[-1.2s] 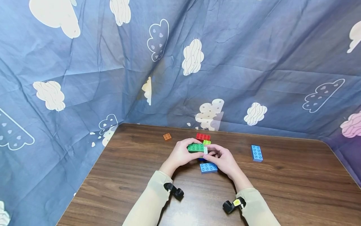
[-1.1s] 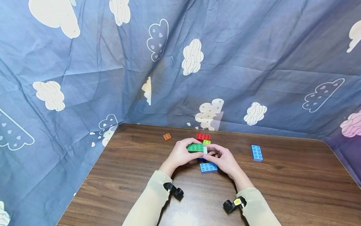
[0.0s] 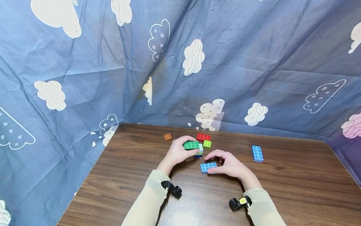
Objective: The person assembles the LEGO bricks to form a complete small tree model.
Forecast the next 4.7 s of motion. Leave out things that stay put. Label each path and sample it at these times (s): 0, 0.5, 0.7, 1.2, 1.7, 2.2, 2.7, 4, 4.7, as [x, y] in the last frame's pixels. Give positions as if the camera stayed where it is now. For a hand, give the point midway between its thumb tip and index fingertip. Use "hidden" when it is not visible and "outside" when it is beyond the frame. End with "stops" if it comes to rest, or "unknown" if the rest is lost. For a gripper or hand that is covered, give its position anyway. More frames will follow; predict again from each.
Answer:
LEGO stack with green brick: [195, 148] [195, 148] [195, 148] [194, 148] [196, 149] [199, 150] [202, 152] stops
light blue 2x4 brick: [209, 168] [209, 167] [209, 167] [211, 163] [217, 152] stops
left hand: [203, 146] [203, 145] [203, 145] [203, 146] [204, 147] [208, 149] [211, 151] stops
right hand: [212, 164] [211, 166] [211, 167] [213, 163] [218, 151] [220, 148] [218, 149] stops

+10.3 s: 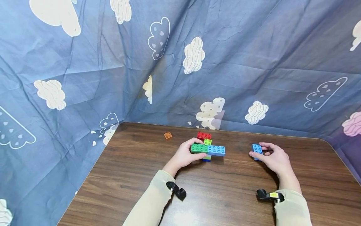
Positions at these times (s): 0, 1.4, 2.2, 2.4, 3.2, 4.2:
light blue 2x4 brick: [257, 151] [252, 146] [244, 140] [241, 139] [225, 140] [208, 146]
right hand: [261, 148] [256, 146] [248, 140] [245, 138] [230, 140] [214, 146]

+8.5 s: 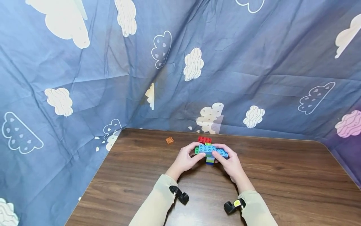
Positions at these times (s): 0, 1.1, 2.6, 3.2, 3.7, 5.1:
left hand: [210, 150] [209, 148] [206, 148] [201, 144] [176, 135] [177, 142]

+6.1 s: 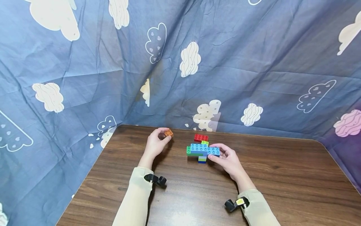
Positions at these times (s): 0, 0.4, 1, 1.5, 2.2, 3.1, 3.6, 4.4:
small orange brick: [169, 133] [177, 130] [193, 134] [204, 139] [208, 143] [210, 148] stops
left hand: [176, 133] [184, 130] [200, 133] [209, 138] [214, 143] [216, 148] stops

